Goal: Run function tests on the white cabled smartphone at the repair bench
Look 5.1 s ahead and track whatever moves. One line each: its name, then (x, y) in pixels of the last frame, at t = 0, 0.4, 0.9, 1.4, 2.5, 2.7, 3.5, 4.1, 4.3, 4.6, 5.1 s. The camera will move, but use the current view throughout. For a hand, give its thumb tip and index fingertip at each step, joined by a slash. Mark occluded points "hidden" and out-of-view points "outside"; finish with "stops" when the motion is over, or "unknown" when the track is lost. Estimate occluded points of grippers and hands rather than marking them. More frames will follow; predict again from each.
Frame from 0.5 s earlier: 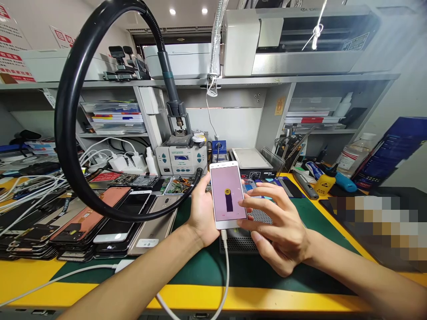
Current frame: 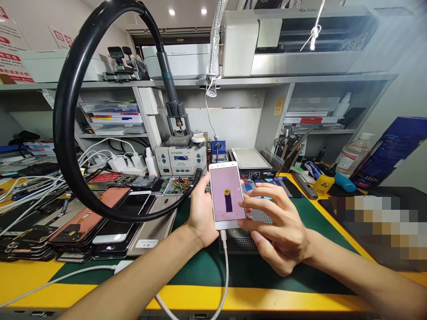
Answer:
right hand: (260, 234)/(244, 229) (266, 232)/(251, 226) (258, 233)/(242, 222) (251, 232)/(235, 218) (251, 232)/(238, 223) (256, 230)/(243, 224) (259, 214)/(244, 198) (252, 204)/(247, 200) (251, 203)/(252, 204) (252, 214)/(247, 214) (251, 217)/(239, 199)

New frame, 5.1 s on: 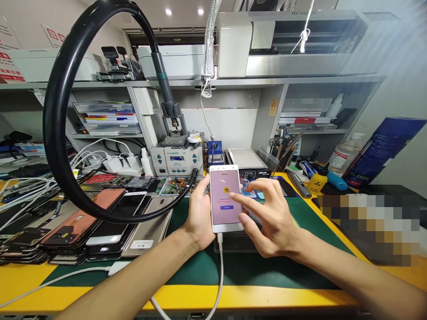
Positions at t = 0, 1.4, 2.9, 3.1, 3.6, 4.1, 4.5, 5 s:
right hand: (245, 216)/(233, 199) (243, 217)/(230, 198) (242, 225)/(229, 217) (243, 228)/(229, 221) (244, 232)/(230, 227) (244, 235)/(230, 232) (243, 236)/(229, 231) (240, 239)/(224, 230)

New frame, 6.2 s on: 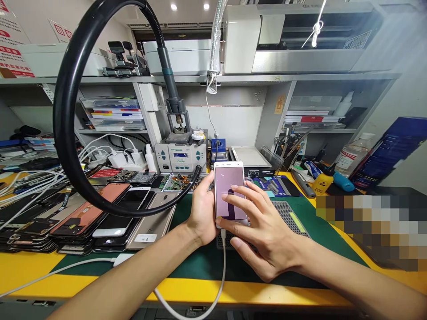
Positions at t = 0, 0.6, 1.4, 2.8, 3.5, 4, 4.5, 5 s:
white smartphone: (230, 195) (231, 195) (227, 192) (223, 188) (226, 190) (228, 192) (229, 195) (233, 199)
left hand: (214, 172)/(242, 177) (216, 172)/(241, 177) (214, 169)/(242, 174) (211, 165)/(244, 174) (213, 167)/(244, 177) (215, 168)/(248, 179) (216, 171)/(246, 177) (221, 174)/(252, 181)
right hand: (236, 241)/(221, 226) (238, 238)/(221, 226) (248, 233)/(230, 224) (265, 230)/(241, 219) (265, 227)/(246, 218) (265, 219)/(247, 212) (265, 211)/(248, 205) (266, 204)/(250, 195)

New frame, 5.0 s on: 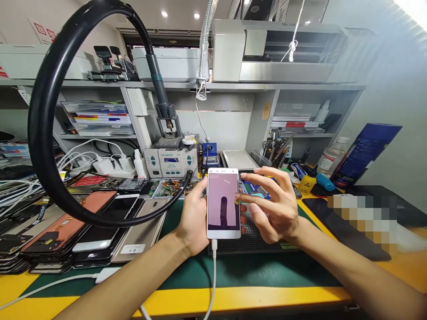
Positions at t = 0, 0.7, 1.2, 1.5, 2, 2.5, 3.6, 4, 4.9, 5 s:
white smartphone: (223, 203) (225, 205) (225, 206) (225, 206) (225, 206) (226, 208) (229, 212) (232, 216) stops
left hand: (212, 178)/(241, 184) (214, 181)/(244, 195) (215, 180)/(245, 196) (214, 181)/(245, 198) (214, 181)/(245, 198) (216, 181)/(245, 201) (219, 183)/(249, 211) (223, 186)/(253, 215) (225, 186)/(257, 207) (224, 186)/(257, 208)
right hand: (255, 206)/(239, 198) (254, 195)/(239, 187) (253, 193)/(238, 183) (253, 191)/(239, 182) (254, 190)/(240, 181) (255, 192)/(240, 181) (251, 197)/(236, 184) (245, 200)/(231, 185) (241, 200)/(225, 184) (240, 200)/(224, 184)

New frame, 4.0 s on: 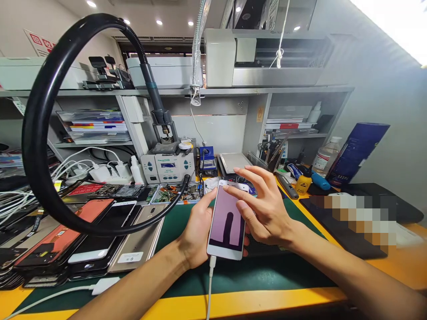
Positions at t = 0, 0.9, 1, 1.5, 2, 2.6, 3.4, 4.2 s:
white smartphone: (228, 220) (229, 220) (229, 220) (228, 219) (226, 215) (225, 213) (221, 209) (219, 206)
left hand: (220, 190)/(249, 218) (221, 190)/(253, 209) (220, 190)/(253, 211) (219, 189)/(251, 208) (216, 187)/(243, 193) (213, 184)/(242, 194) (209, 183)/(236, 191) (206, 182)/(235, 188)
right hand: (241, 203)/(226, 189) (236, 203)/(220, 188) (236, 203)/(220, 188) (235, 207)/(218, 192) (232, 213)/(216, 200) (230, 220)/(213, 209) (226, 233)/(208, 221) (225, 244)/(206, 235)

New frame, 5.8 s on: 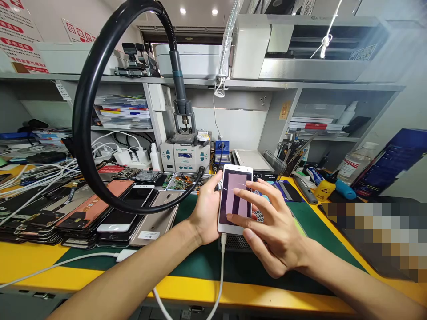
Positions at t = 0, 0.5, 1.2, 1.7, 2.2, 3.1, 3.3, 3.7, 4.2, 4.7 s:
white smartphone: (236, 200) (236, 200) (236, 200) (236, 201) (237, 202) (238, 203) (238, 203) (240, 206) (242, 209) (244, 212)
left hand: (224, 172)/(254, 183) (224, 173)/(255, 184) (225, 173)/(254, 183) (226, 174)/(255, 185) (226, 174)/(255, 183) (228, 174)/(258, 186) (230, 175)/(258, 185) (232, 177)/(260, 188) (234, 180)/(262, 192) (235, 183)/(268, 205)
right hand: (251, 232)/(232, 222) (251, 225)/(233, 215) (245, 221)/(230, 208) (246, 231)/(230, 221) (246, 229)/(229, 219) (248, 216)/(231, 203) (250, 215)/(232, 202) (251, 212)/(234, 198) (254, 208)/(238, 191) (257, 202)/(242, 183)

